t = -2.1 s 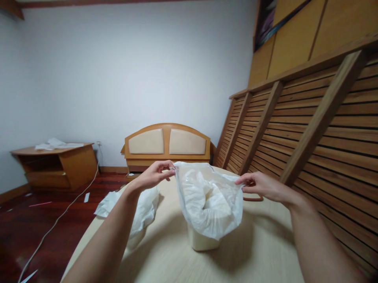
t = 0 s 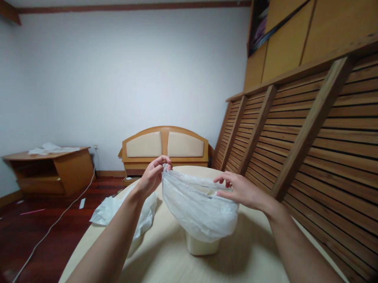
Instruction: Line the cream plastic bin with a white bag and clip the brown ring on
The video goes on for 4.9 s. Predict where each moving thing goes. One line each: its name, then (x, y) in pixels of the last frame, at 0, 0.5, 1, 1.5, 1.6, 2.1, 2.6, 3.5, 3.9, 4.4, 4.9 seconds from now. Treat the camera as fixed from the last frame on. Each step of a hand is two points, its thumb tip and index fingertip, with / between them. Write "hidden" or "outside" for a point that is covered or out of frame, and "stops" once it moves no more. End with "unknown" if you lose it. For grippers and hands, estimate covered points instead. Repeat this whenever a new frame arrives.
white plastic bag: (201, 206) (200, 203) (200, 200) (201, 207) (205, 210) (206, 209) (203, 201) (198, 196) (196, 184) (198, 181) (195, 182)
cream plastic bin: (202, 245) (202, 245) (202, 245) (202, 245) (202, 245) (202, 245) (202, 245) (200, 232) (200, 212) (201, 217) (201, 217)
left hand: (171, 166)/(170, 163) (168, 165)/(168, 163) (165, 160)/(162, 163) (181, 171)/(184, 164) (197, 187)/(198, 176) (193, 184)/(195, 184) (184, 174)/(183, 176) (190, 184)/(193, 174) (180, 176)/(187, 171) (174, 172)/(178, 173) (174, 170)/(174, 168)
right hand: (216, 192)/(214, 184) (215, 181)/(215, 185) (217, 193)/(214, 193) (217, 191)/(216, 192) (217, 191)/(216, 193) (223, 193)/(216, 187) (234, 190)/(228, 183) (209, 210)/(205, 210) (215, 188)/(209, 184) (235, 174)/(230, 175) (231, 180)/(231, 181)

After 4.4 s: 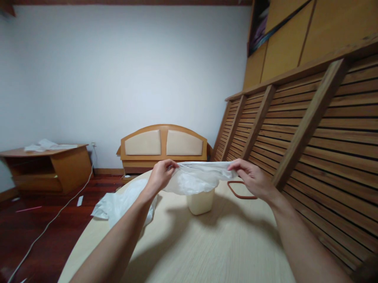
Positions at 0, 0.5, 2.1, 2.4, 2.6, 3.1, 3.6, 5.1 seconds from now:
white plastic bag: (198, 176) (195, 178) (207, 172) (211, 177) (212, 183) (210, 187) (205, 189) (206, 191)
left hand: (174, 168)/(178, 169) (175, 166)/(175, 165) (172, 154)/(165, 153) (174, 155)/(166, 156) (183, 160)/(175, 162) (209, 178)/(207, 172) (213, 186)/(209, 179) (198, 206)/(207, 208)
right hand: (234, 170)/(230, 171) (230, 175)/(230, 176) (260, 163)/(261, 162) (258, 162)/(256, 162) (250, 160)/(248, 159) (215, 175)/(211, 169) (208, 179)/(203, 171) (214, 180)/(212, 181)

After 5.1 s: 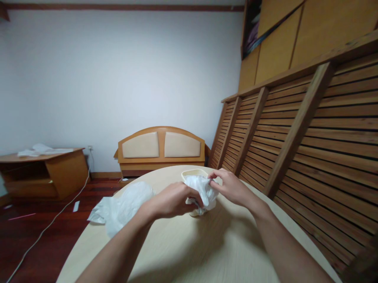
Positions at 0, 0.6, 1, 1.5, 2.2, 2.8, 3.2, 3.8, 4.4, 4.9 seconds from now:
white plastic bag: (202, 192) (199, 185) (201, 188) (213, 175) (219, 184) (218, 198) (227, 203) (218, 180) (228, 170) (221, 189)
cream plastic bin: (194, 175) (194, 175) (194, 175) (199, 201) (199, 201) (200, 204) (201, 204) (203, 202) (204, 198) (201, 192)
left hand: (194, 207)/(203, 209) (196, 182)/(202, 171) (202, 183)/(202, 180) (199, 185)/(201, 172) (198, 193)/(205, 187) (199, 196)/(208, 190) (200, 196)/(204, 192) (200, 195)/(201, 190) (199, 193)/(200, 190) (198, 186)/(200, 183)
right hand: (210, 181)/(207, 182) (206, 185)/(198, 183) (199, 190)/(203, 188) (226, 166)/(225, 166) (229, 175)/(233, 175) (210, 195)/(203, 174) (219, 189)/(208, 184) (223, 169)/(217, 166) (242, 153)/(240, 148) unknown

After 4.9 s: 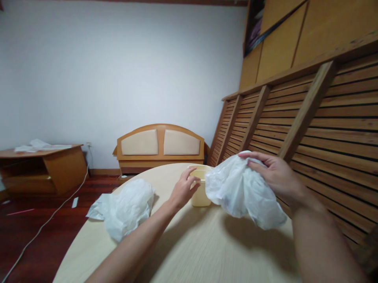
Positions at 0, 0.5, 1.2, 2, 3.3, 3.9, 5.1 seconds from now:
white plastic bag: (221, 188) (213, 209) (205, 217) (201, 225) (203, 226) (209, 230) (200, 229)
left hand: (197, 184)/(199, 182) (196, 210)/(189, 185) (181, 207)/(179, 190) (197, 244)/(196, 209) (199, 238)/(199, 203) (190, 255)/(197, 207) outside/(243, 265)

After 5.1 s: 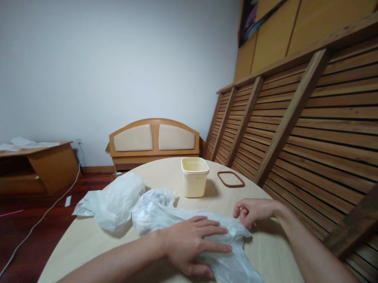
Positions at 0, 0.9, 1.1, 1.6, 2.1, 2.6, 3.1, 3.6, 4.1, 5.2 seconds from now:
white plastic bag: (192, 219) (193, 220) (191, 221) (199, 213) (199, 218) (181, 214) (180, 215) (183, 216) (184, 217) (191, 219)
left hand: (212, 280)/(233, 251) outside outside (195, 228)/(199, 198) (196, 213)/(197, 209) (173, 190)/(174, 187) (172, 190)/(172, 185) (178, 200)/(175, 190) (176, 204)/(180, 197) (186, 206)/(186, 203)
right hand: (245, 229)/(237, 218) (227, 188)/(225, 189) (225, 193)/(228, 196) (232, 183)/(233, 183) (231, 183)/(231, 181) (223, 188)/(222, 188) (218, 196)/(219, 200) (222, 217)/(214, 190) (227, 204)/(224, 204) (225, 194)/(229, 195)

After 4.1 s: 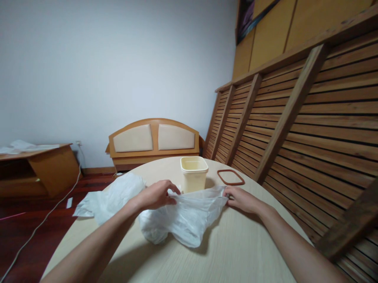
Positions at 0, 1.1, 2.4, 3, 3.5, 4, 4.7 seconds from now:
white plastic bag: (184, 216) (192, 218) (198, 222) (197, 211) (194, 205) (196, 206) (191, 209)
left hand: (176, 203)/(179, 196) (186, 204)/(186, 202) (202, 207)/(206, 206) (203, 218)/(198, 183) (184, 219)/(186, 198) (188, 220)/(186, 210) (190, 232)/(187, 198)
right hand: (226, 202)/(224, 202) (225, 192)/(229, 193) (213, 199)/(212, 192) (218, 196)/(215, 194) (240, 196)/(237, 198) (227, 189)/(216, 178) (196, 221)/(188, 200)

